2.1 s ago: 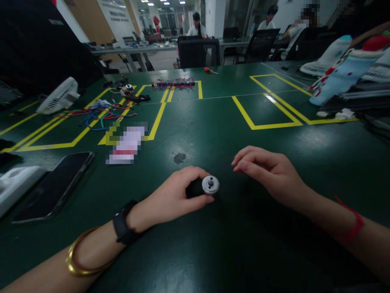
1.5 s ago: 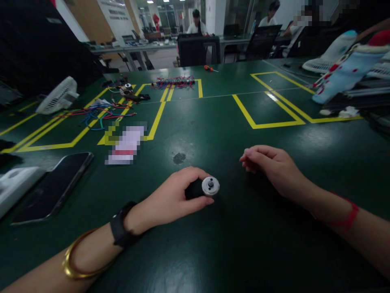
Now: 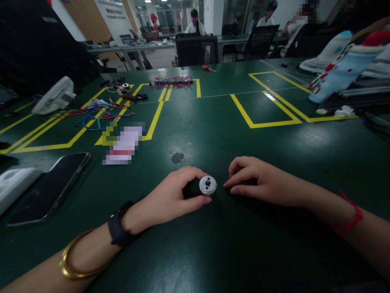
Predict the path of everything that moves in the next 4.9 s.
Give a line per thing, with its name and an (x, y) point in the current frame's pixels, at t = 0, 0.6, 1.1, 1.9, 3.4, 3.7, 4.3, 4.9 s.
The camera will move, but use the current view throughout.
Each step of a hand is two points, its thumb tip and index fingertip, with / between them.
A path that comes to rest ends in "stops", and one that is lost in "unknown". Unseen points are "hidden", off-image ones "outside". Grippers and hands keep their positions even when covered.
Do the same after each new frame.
small dark metal gear: (229, 190) (230, 191) (230, 192) (208, 183) (207, 184) (220, 168) (226, 190) (229, 192)
right hand: (234, 193)/(225, 189) (241, 152)/(238, 157) (237, 197)/(232, 191) (223, 181)/(219, 187) (211, 189)/(205, 182) (223, 172)/(220, 171) (232, 195)/(224, 192) (241, 152)/(238, 154)

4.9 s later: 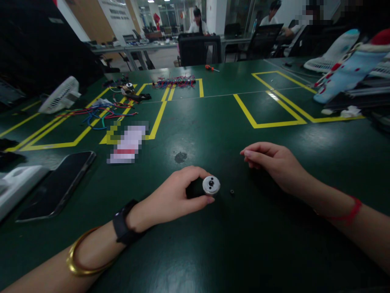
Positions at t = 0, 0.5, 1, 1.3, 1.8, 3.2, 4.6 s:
small dark metal gear: (232, 192) (228, 178) (212, 182) (212, 183) (212, 183) (225, 174) (232, 191)
right hand: (245, 153)/(241, 154) (231, 182)/(227, 179) (219, 185)/(211, 179) (228, 179)/(227, 182) (242, 154)/(240, 160) (230, 177)/(226, 176) (241, 159)/(238, 160)

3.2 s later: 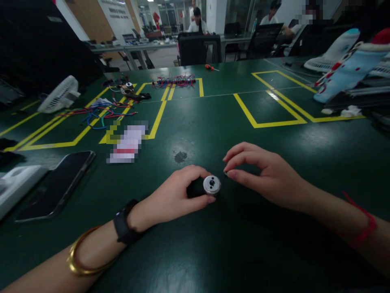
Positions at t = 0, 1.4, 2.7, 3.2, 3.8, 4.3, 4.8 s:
small dark metal gear: (226, 173) (233, 191) (211, 182) (213, 182) (213, 182) (213, 182) (227, 172)
right hand: (231, 176)/(227, 175) (241, 158)/(238, 159) (216, 186)/(212, 183) (245, 149)/(243, 157) (252, 141)/(250, 147) (221, 184)/(216, 175) (231, 175)/(228, 175)

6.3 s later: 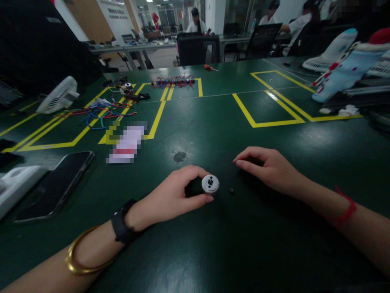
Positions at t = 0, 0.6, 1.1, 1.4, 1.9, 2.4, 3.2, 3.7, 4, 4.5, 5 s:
small dark metal gear: (232, 190) (215, 175) (211, 182) (211, 182) (211, 182) (211, 182) (226, 180) (231, 190) stops
right hand: (238, 163)/(235, 163) (220, 179)/(215, 172) (226, 172)/(225, 180) (245, 144)/(242, 152) (247, 142)/(246, 149) (239, 154)/(237, 160) (230, 181)/(226, 180) (235, 187)/(226, 186) (246, 148)/(239, 155) (244, 149)/(238, 157) (238, 192)/(235, 182)

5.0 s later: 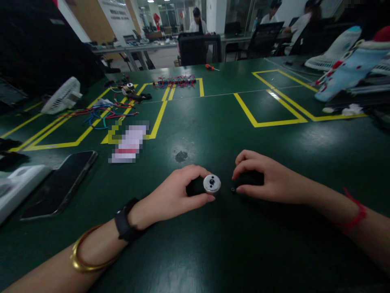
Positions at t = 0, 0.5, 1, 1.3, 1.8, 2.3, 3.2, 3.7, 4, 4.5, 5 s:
small dark metal gear: (233, 190) (217, 176) (213, 182) (213, 182) (213, 182) (213, 182) (219, 169) (231, 190) (212, 182) stops
right hand: (240, 192)/(236, 182) (221, 180)/(217, 173) (231, 171)/(227, 173) (248, 144)/(244, 150) (247, 146)/(244, 150) (247, 146)/(243, 151) (223, 171)/(220, 168) (236, 192)/(232, 192) (240, 168)/(236, 166) (246, 149)/(244, 152) (241, 187)/(231, 180)

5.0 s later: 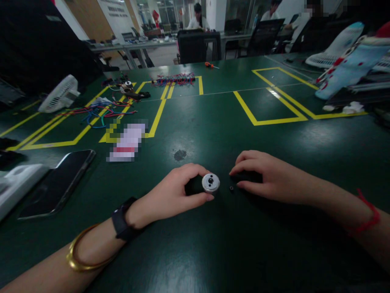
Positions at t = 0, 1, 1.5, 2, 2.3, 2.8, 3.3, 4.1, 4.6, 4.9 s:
small dark metal gear: (232, 188) (232, 188) (232, 188) (232, 188) (232, 188) (210, 179) (211, 180) (229, 190) stops
right hand: (240, 186)/(230, 178) (225, 176)/(222, 178) (252, 138)/(250, 141) (248, 141)/(246, 144) (241, 152)/(238, 154) (218, 181)/(214, 179) (220, 176)/(217, 171) (235, 192)/(228, 191) (246, 150)/(242, 151) (247, 146)/(244, 148)

